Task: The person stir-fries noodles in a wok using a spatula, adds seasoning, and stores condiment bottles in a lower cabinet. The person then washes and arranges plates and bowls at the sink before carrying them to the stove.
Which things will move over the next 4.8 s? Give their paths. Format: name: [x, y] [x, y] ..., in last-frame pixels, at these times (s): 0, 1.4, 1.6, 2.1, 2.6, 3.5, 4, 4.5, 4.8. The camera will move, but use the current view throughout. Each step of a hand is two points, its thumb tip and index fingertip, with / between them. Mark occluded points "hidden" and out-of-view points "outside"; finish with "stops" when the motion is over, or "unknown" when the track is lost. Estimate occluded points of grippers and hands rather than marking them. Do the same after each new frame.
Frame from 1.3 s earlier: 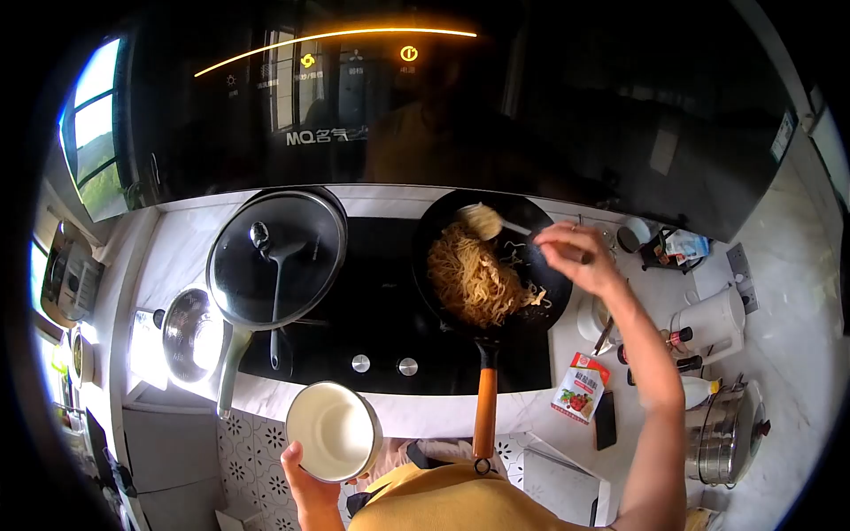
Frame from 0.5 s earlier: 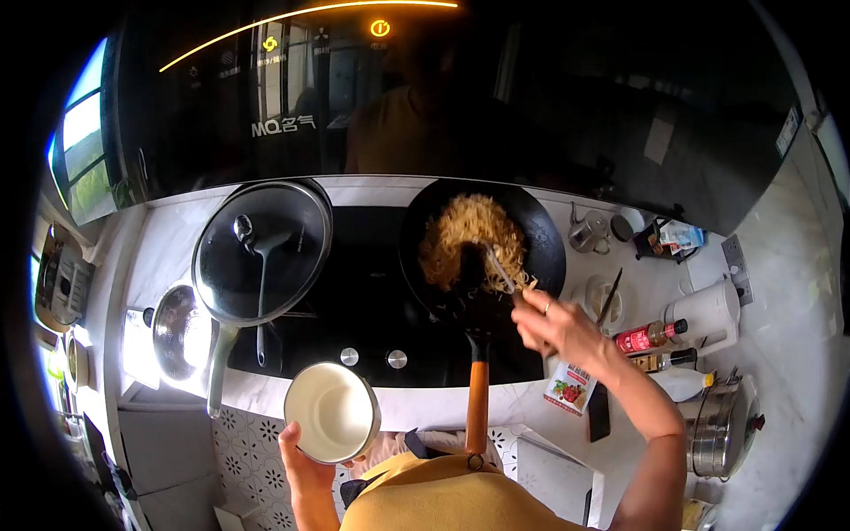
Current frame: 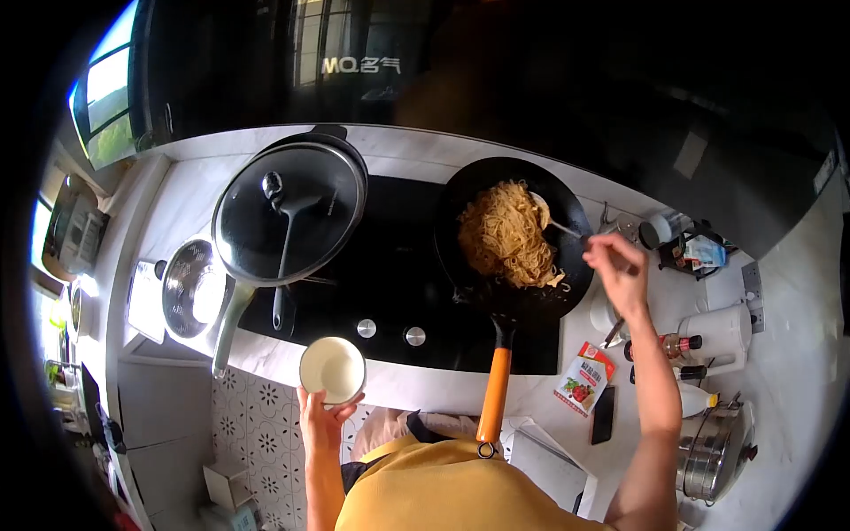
cream enamel bowl: [332, 370] [309, 317] stops
metal spatula with wooden handle: [574, 234] [593, 327] [571, 366] [579, 366] [587, 367] [579, 263] [559, 289] [533, 301] [533, 301]
stir-fried noodles: [507, 235] [523, 254] hidden hidden hidden [514, 257] [507, 255] stops
left hand: [322, 390]/[317, 372] [423, 345]/[402, 331] [433, 342]/[412, 327] [423, 354]/[420, 329] [422, 356]/[417, 333] [334, 358]/[332, 355] [302, 332]/[312, 331] [304, 334]/[314, 331] [315, 343]/[319, 346]
right hand: [598, 252]/[596, 249] [592, 361]/[601, 345] [572, 394]/[587, 380] [560, 453]/[587, 444] [590, 417]/[606, 406] [579, 300]/[585, 289] [550, 344]/[554, 330] [604, 362]/[610, 354] [600, 362]/[616, 362]

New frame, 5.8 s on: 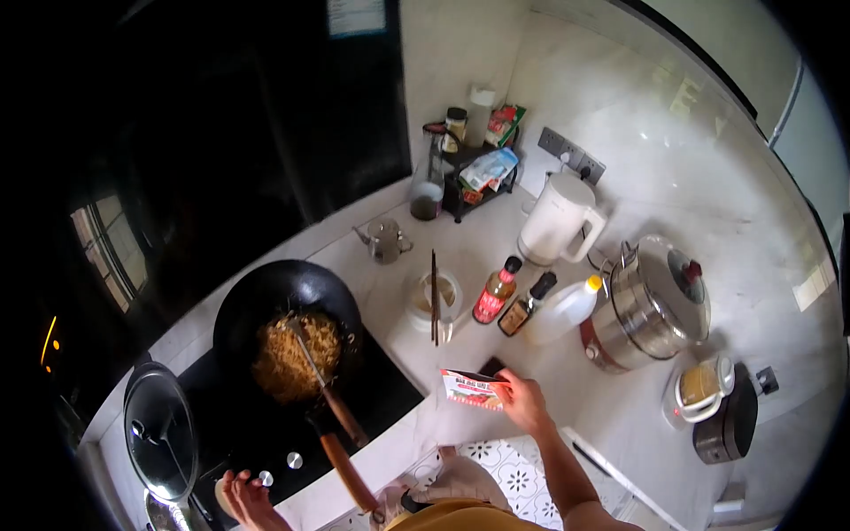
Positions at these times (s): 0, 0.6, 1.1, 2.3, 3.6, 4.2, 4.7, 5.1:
red and white seasoning packet: [474, 389] [525, 125] hidden [503, 122] stops
small steel oil pot: [384, 240] [384, 240] [384, 240] [386, 235] [405, 214] stops
pair of dark chopsticks: [434, 297] [434, 297] [434, 297] [434, 297] [434, 297] [435, 283] [397, 259] [395, 284]
white seasoning container with handle: [434, 300] [434, 300] [434, 300] [434, 300] [434, 300] [434, 292] [464, 198] [497, 186]
left hand: [234, 483]/[225, 472] [292, 458]/[286, 444] unknown
right hand: [498, 380]/[504, 375] [547, 123]/[547, 120] unknown

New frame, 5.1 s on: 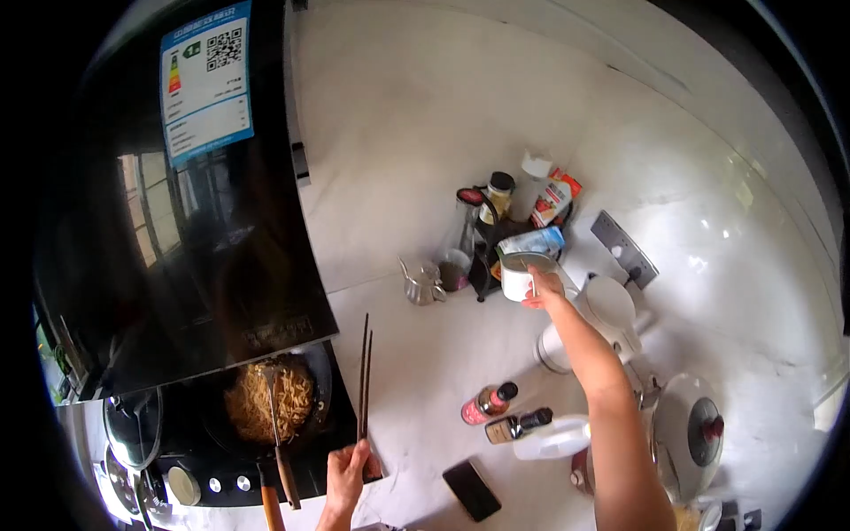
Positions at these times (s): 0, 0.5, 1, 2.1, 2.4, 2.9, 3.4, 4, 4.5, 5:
pair of dark chopsticks: [364, 385] [372, 398] [379, 416] [307, 443] [307, 443] [307, 443] [307, 443] [307, 443] hidden hidden
white seasoning container with handle: [529, 276] [494, 263] [494, 268] [494, 268] [494, 268] [494, 268] [494, 268] hidden hidden hidden
white plastic jug with yellow cap: [552, 438] [552, 438] [552, 438] [552, 438] [557, 438] [558, 433] [563, 431] [460, 530] outside outside
sauce bottle with red label: [487, 404] [487, 404] [487, 404] [487, 404] [487, 404] [496, 405] [475, 412] outside hidden hidden
dark sauce bottle with tan label: [517, 426] [517, 426] [517, 426] [517, 426] [517, 426] [529, 420] [508, 434] outside hidden hidden
left hand: [362, 440]/[374, 470] [379, 445]/[394, 470] [383, 469]/[400, 493] [374, 487]/[386, 481] [514, 472]/[500, 433] [546, 422]/[537, 403] [522, 443]/[513, 427] outside unknown
right hand: [528, 264]/[529, 285] [509, 259]/[519, 261] [502, 275]/[507, 272] [532, 437]/[558, 420] [571, 439]/[603, 432] [554, 455]/[573, 444] [566, 438]/[573, 429] outside outside outside

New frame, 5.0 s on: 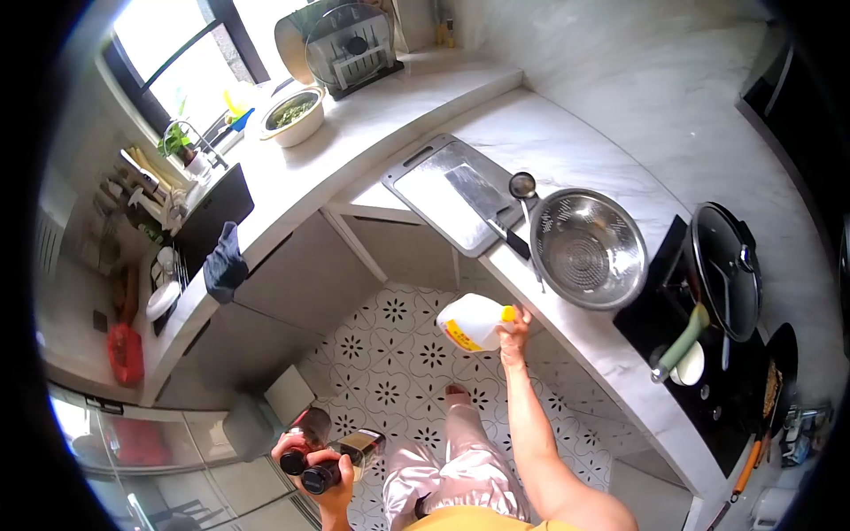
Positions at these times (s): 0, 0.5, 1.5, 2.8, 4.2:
white plastic jug with yellow cap: [474, 323] [447, 304] hidden [497, 286] [508, 276]
sauce bottle with red label: [304, 438] [267, 346] hidden hidden hidden
dark sauce bottle with tan label: [345, 459] [293, 379] hidden hidden hidden
grey cabinet door: [489, 281] [505, 319] [410, 275] stops
left hand: [345, 461]/[335, 463] [281, 368]/[273, 366] [347, 384]/[340, 375] [479, 310]/[476, 305] [501, 296]/[499, 278]
right hand: [497, 329]/[504, 313] [459, 332]/[478, 320] [416, 379]/[427, 372] [489, 290]/[503, 286] [478, 302]/[501, 295]

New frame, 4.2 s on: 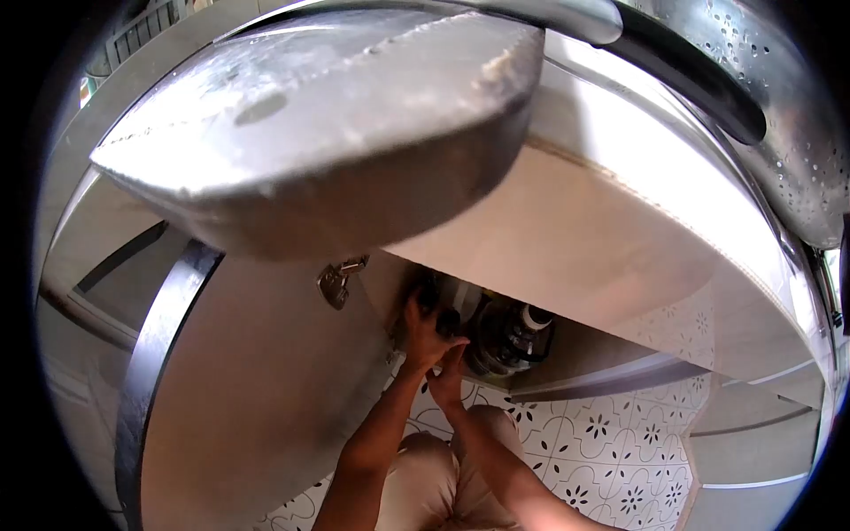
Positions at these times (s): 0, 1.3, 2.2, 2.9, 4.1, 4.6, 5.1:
grey cabinet door: [239, 392] [213, 446] hidden hidden hidden hidden hidden
left hand: [464, 338]/[444, 307] outside unknown

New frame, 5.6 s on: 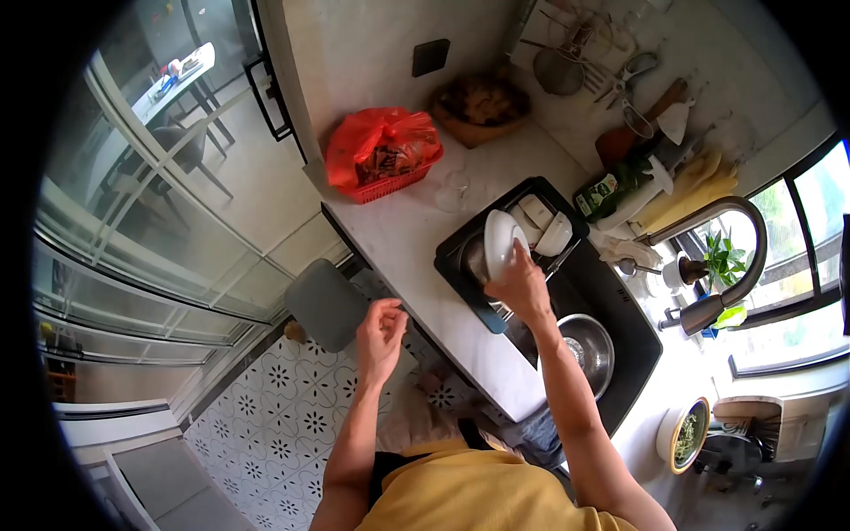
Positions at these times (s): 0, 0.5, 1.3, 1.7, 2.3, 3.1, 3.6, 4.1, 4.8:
white ceramic plate: [505, 247] [532, 247] [598, 309] [585, 318] [586, 333] [588, 338] [560, 257] [504, 253] [489, 266]
small steel bowl: [477, 259] [492, 266] [529, 242] [421, 237] [428, 237] [428, 237] [428, 237] [421, 234] [407, 236]
left hand: [403, 316]/[397, 305] [473, 264]/[459, 249] [521, 238]/[510, 244] [431, 276]/[428, 270] [501, 272]/[481, 262] [512, 276]/[508, 267] [429, 241]/[425, 227] [392, 247]/[372, 230] [384, 257]/[376, 252]
right hand: [492, 283]/[518, 243] [542, 252]/[553, 232] [637, 327]/[633, 321] [623, 340]/[619, 335] [622, 357]/[620, 352] [622, 362]/[621, 355] [590, 284]/[604, 266] [508, 274]/[520, 244] [526, 252]/[554, 239]

